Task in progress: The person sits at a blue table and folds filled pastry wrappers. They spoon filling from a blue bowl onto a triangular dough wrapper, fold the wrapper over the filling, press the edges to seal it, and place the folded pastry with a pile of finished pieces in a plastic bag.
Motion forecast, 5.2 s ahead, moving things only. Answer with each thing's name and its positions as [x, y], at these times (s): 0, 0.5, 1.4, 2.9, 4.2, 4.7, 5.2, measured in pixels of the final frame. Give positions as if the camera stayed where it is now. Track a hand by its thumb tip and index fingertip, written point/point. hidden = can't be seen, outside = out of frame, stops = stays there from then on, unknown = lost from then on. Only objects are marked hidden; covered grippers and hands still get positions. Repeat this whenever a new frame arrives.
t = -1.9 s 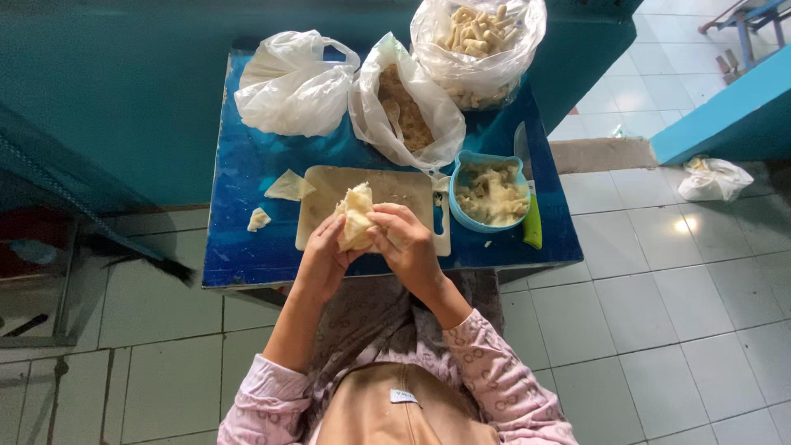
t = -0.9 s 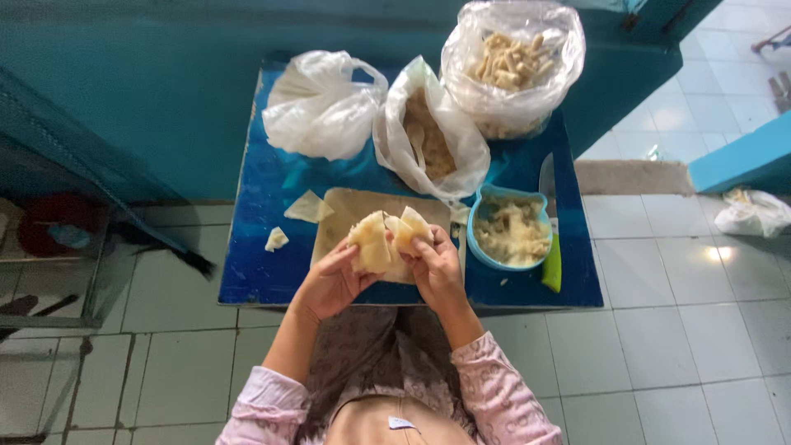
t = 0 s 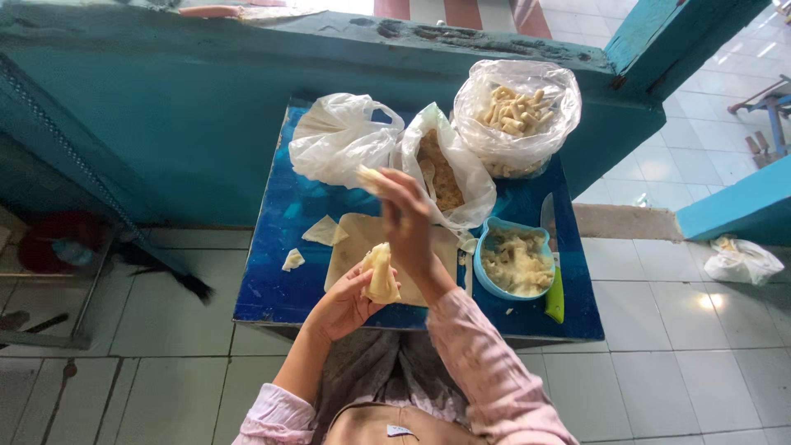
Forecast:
stack of dough wrappers: [379, 273] [379, 277] [422, 265] [362, 284] [354, 268] [360, 270] [350, 276]
torn dough wrapper piece: [371, 178] [330, 183] stops
crumpled dough wrapper piece: hidden hidden [343, 266] [335, 198] stops
triangular dough wrapper: hidden hidden hidden [429, 263] [384, 236] stops
left hand: [370, 268]/[389, 253] [370, 268]/[384, 270] [352, 276]/[348, 252] [363, 279]/[375, 269] [321, 255]/[365, 247] [344, 266]/[372, 247] [330, 272]/[353, 252]
right hand: [384, 197]/[378, 180] [394, 307]/[392, 283] [440, 269]/[437, 263] [442, 267]/[440, 263] [375, 263]/[378, 257] [368, 282]/[371, 271] [374, 269]/[376, 265]

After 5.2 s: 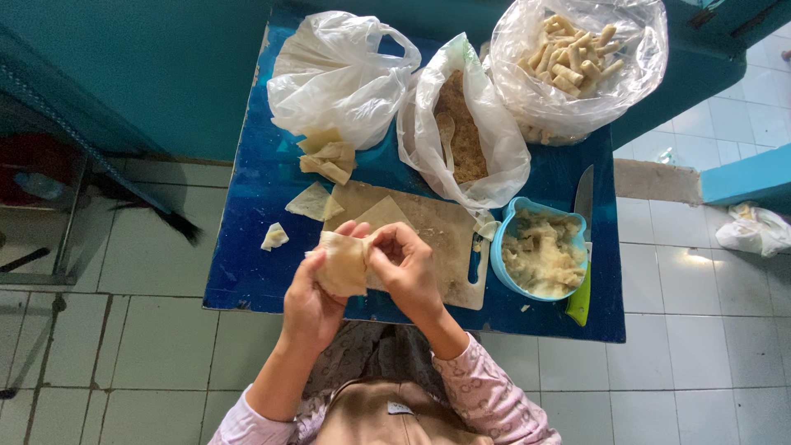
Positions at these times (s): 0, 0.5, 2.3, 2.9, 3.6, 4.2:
stack of dough wrappers: [342, 263] [308, 256] [299, 237] stops
triangular dough wrapper: hidden hidden [468, 291] [444, 270] [389, 248] [380, 286]
left hand: [320, 251]/[348, 225] [282, 239]/[306, 221] [271, 380]/[284, 363] [286, 392]/[300, 375] [362, 300]/[369, 266] [367, 294]/[384, 286]
right hand: [372, 247]/[374, 242] [334, 231]/[332, 218] [450, 277]/[443, 249] [445, 267]/[434, 244] [383, 278]/[384, 234] [406, 257]/[381, 249]

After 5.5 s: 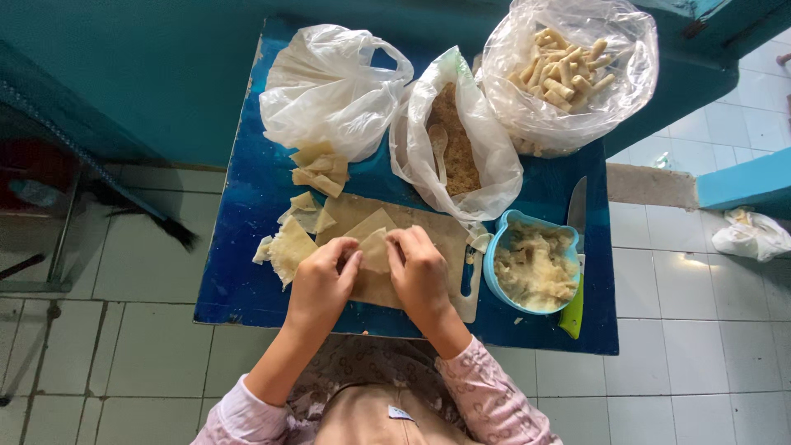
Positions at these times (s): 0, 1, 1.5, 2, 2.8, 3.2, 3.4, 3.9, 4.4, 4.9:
stack of dough wrappers: [290, 250] [293, 249] [290, 241] [300, 237] [292, 240] [292, 240] [292, 240] [291, 230] [303, 236] [294, 233]
triangular dough wrapper: hidden hidden [297, 225] [386, 233] [379, 288] [372, 259] [366, 263] [377, 258] stops
triangular dough wrapper: hidden hidden hidden hidden hidden hidden hidden hidden [325, 228] [397, 206]
left hand: [359, 254]/[354, 242] [276, 251]/[278, 239] [303, 253]/[302, 229] [281, 240]/[282, 218] [370, 285]/[378, 268] [362, 269]/[356, 250] [286, 250]/[277, 234] [300, 264]/[296, 255] [304, 253]/[294, 220] [265, 219]/[275, 186]
right hand: [388, 244]/[391, 235] [308, 238]/[308, 237] [309, 259]/[309, 240] [413, 231]/[407, 223] [391, 278]/[388, 272] [388, 256]/[391, 248] [385, 255]/[387, 248] [304, 240]/[309, 232] [342, 229]/[335, 215] [410, 215]/[415, 195]

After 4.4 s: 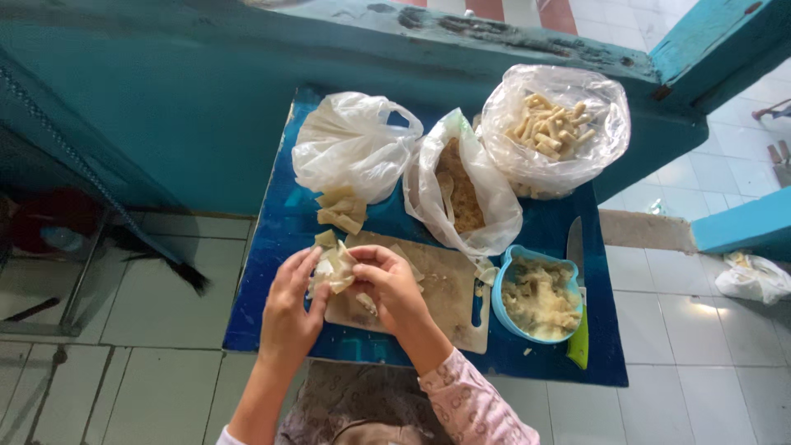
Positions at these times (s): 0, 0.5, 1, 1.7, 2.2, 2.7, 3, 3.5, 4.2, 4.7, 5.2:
triangular dough wrapper: [342, 265] [412, 241] [377, 338] [390, 299] [391, 313] [391, 313] [391, 313] [396, 309] stops
left hand: [324, 287]/[316, 255] [290, 255]/[301, 224] [370, 324]/[381, 304] [374, 306]/[376, 287] [363, 316]/[366, 297] [359, 315]/[364, 297] [360, 317]/[364, 302] [375, 310]/[376, 287] [377, 316]/[378, 288] [379, 311]/[379, 279] [377, 301]/[380, 271]
right hand: [358, 266]/[351, 253] [423, 250]/[427, 232] [406, 340]/[403, 312] [398, 312]/[407, 292] [533, 356]/[546, 331] [526, 350]/[529, 334] [528, 350]/[531, 329] [411, 321]/[387, 286] [427, 303]/[385, 283] [436, 282]/[406, 250] [430, 295]/[404, 257]

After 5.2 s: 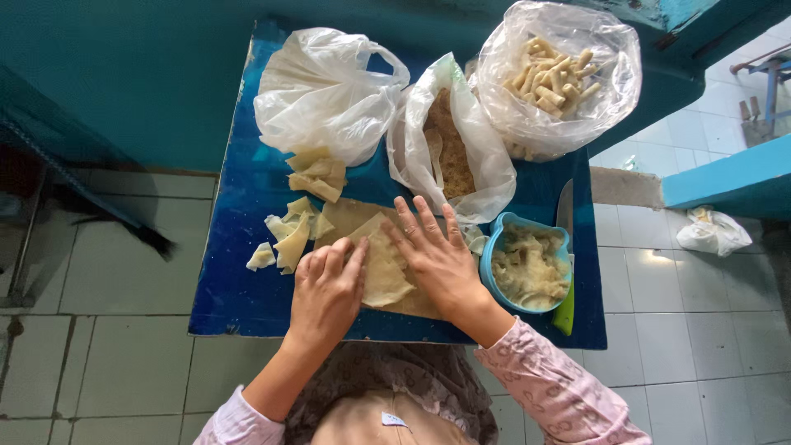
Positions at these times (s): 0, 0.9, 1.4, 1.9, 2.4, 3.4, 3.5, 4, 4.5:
small plastic spoon: [434, 148] [434, 148] [434, 148] [434, 148] [434, 148] [429, 150] [434, 148] [427, 146] [450, 178]
triangular dough wrapper: [384, 274] [384, 274] [384, 274] [377, 275] [390, 282] [426, 282] stops
left hand: [360, 271]/[362, 240] [358, 269]/[359, 238] [343, 259]/[343, 244] [358, 255]/[349, 253] [357, 257]/[349, 253] [406, 289]/[397, 287] [406, 291]/[399, 289] [409, 293]/[392, 291] [399, 287]/[397, 273]
right hand: [415, 262]/[387, 223] [443, 201]/[441, 183] [421, 239]/[428, 221] [400, 279]/[409, 247] [419, 281]/[427, 245] [438, 168]/[443, 168] [451, 163]/[452, 158] [454, 148]/[448, 147] [492, 191]/[483, 186]

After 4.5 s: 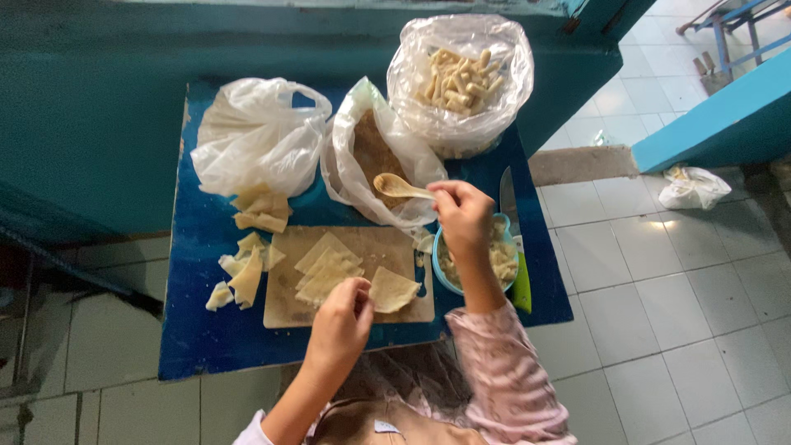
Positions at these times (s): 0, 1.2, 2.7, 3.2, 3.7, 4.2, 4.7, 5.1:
small plastic spoon: [399, 188] [387, 202] [397, 186] stops
left hand: [369, 300]/[364, 287] [376, 301]/[370, 277] [382, 307]/[386, 292] [379, 314]/[382, 303] [378, 318]/[380, 301] [377, 313]/[375, 304] [382, 297]/[373, 295] [367, 310]/[373, 292]
right hand: [439, 192]/[431, 189] [418, 242]/[406, 206] [398, 296]/[402, 281] [398, 307]/[400, 288] [398, 303]/[403, 300] [390, 299]/[391, 296] [393, 294]/[395, 288] [392, 303]/[386, 289]

